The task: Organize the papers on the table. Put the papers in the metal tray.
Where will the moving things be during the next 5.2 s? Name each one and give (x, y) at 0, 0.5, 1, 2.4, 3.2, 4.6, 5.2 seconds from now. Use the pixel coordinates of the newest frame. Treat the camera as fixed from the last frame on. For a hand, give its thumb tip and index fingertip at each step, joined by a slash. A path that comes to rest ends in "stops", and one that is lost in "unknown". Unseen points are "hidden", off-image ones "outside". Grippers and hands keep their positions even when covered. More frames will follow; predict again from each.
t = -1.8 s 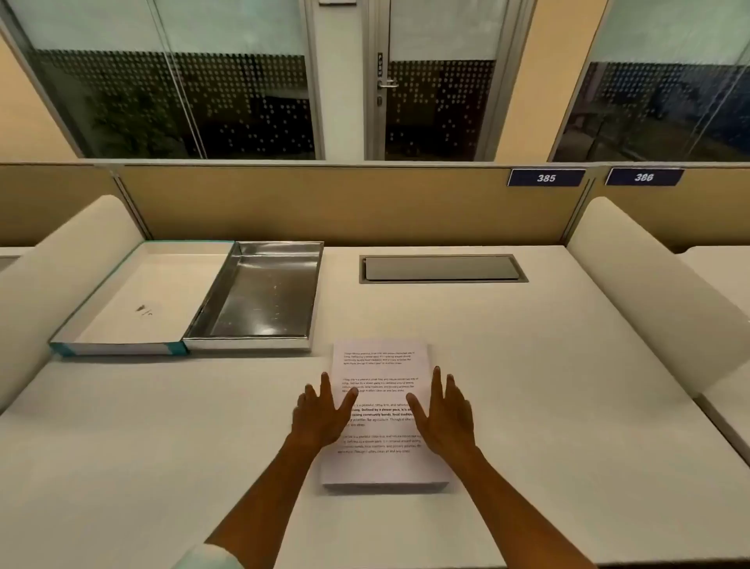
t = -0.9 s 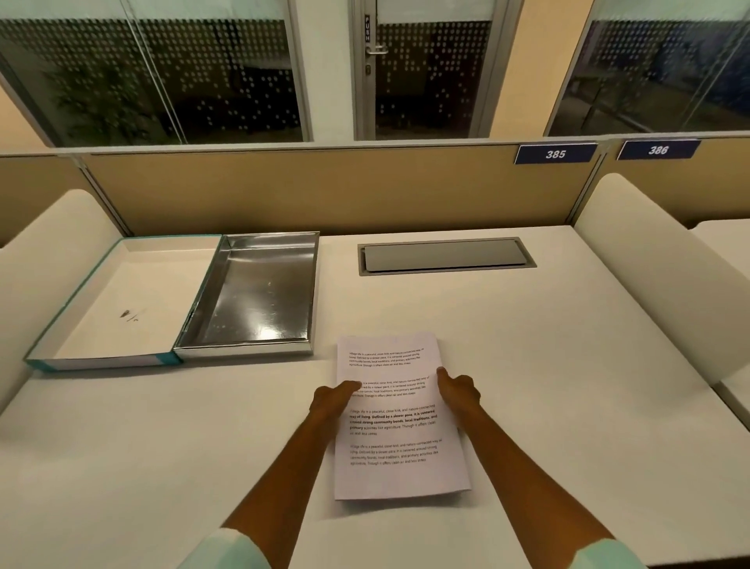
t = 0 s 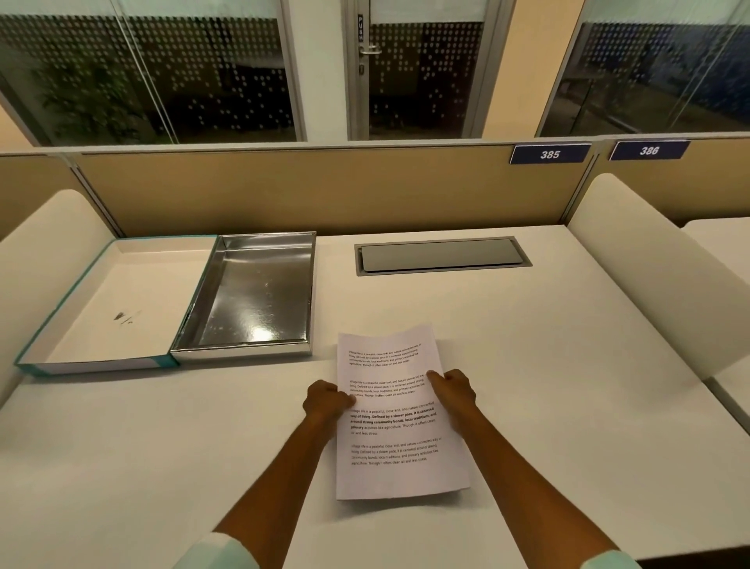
stack of printed papers: (395, 409) (399, 383) (407, 351) (406, 352) (381, 330) (258, 283) (252, 285)
left hand: (358, 402)/(341, 393) (361, 371)/(351, 364) (359, 361)/(353, 346) (353, 378)/(350, 348) (327, 341)/(326, 328) (215, 286)/(219, 291) (243, 326)/(225, 295)
right hand: (431, 373)/(437, 381) (445, 354)/(448, 351) (458, 350)/(462, 336) (455, 373)/(456, 347) (434, 335)/(432, 324) (288, 267)/(293, 271) (260, 316)/(283, 280)

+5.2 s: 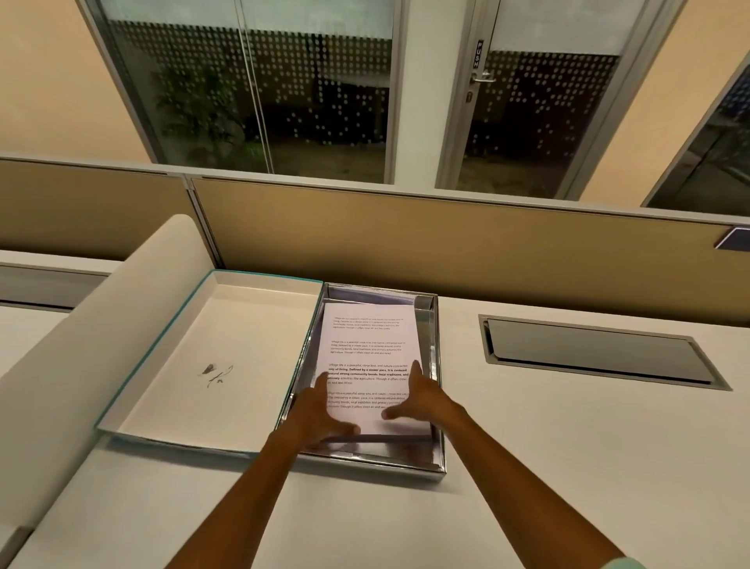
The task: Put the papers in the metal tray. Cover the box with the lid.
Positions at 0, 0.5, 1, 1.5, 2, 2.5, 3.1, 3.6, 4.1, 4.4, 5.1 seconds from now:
teal and white box lid: (223, 359) (223, 359) (223, 359) (223, 359) (223, 359) (223, 359) (223, 359) (219, 361) (227, 323) (290, 315) (365, 361)
left hand: (360, 429)/(337, 374) (332, 431)/(323, 369) (334, 425)/(326, 373) (336, 426)/(329, 374) (335, 423)/(326, 374) (340, 414)/(331, 372) (222, 428)/(173, 451) (243, 438)/(238, 438) (251, 442)/(212, 410) (280, 446)/(246, 409) (314, 493)/(326, 441)
right hand: (381, 417)/(406, 364) (395, 375)/(424, 379) (404, 389)/(425, 397) (407, 385)/(421, 402) (404, 387)/(422, 399) (383, 439)/(414, 381) (439, 423)/(441, 417) (439, 424)/(439, 417) (438, 424)/(440, 417) (437, 425)/(440, 419) (448, 396)/(432, 418)

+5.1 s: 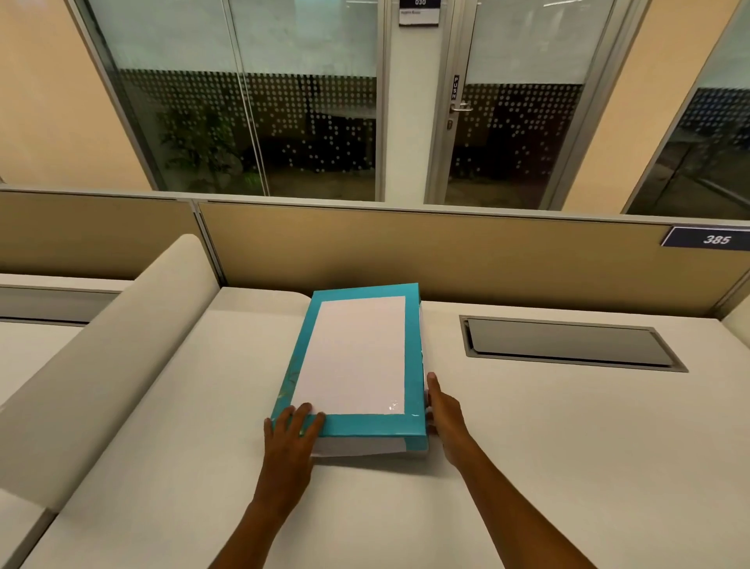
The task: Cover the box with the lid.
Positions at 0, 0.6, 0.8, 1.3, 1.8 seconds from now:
left hand: (311, 473)/(320, 425) (295, 408)/(280, 398) (295, 407)/(280, 396) (308, 396)/(297, 375) (341, 366)/(326, 342)
right hand: (427, 379)/(415, 401) (420, 380)/(417, 395) (420, 384)/(417, 398) (406, 389)/(421, 363) (375, 370)/(395, 344)

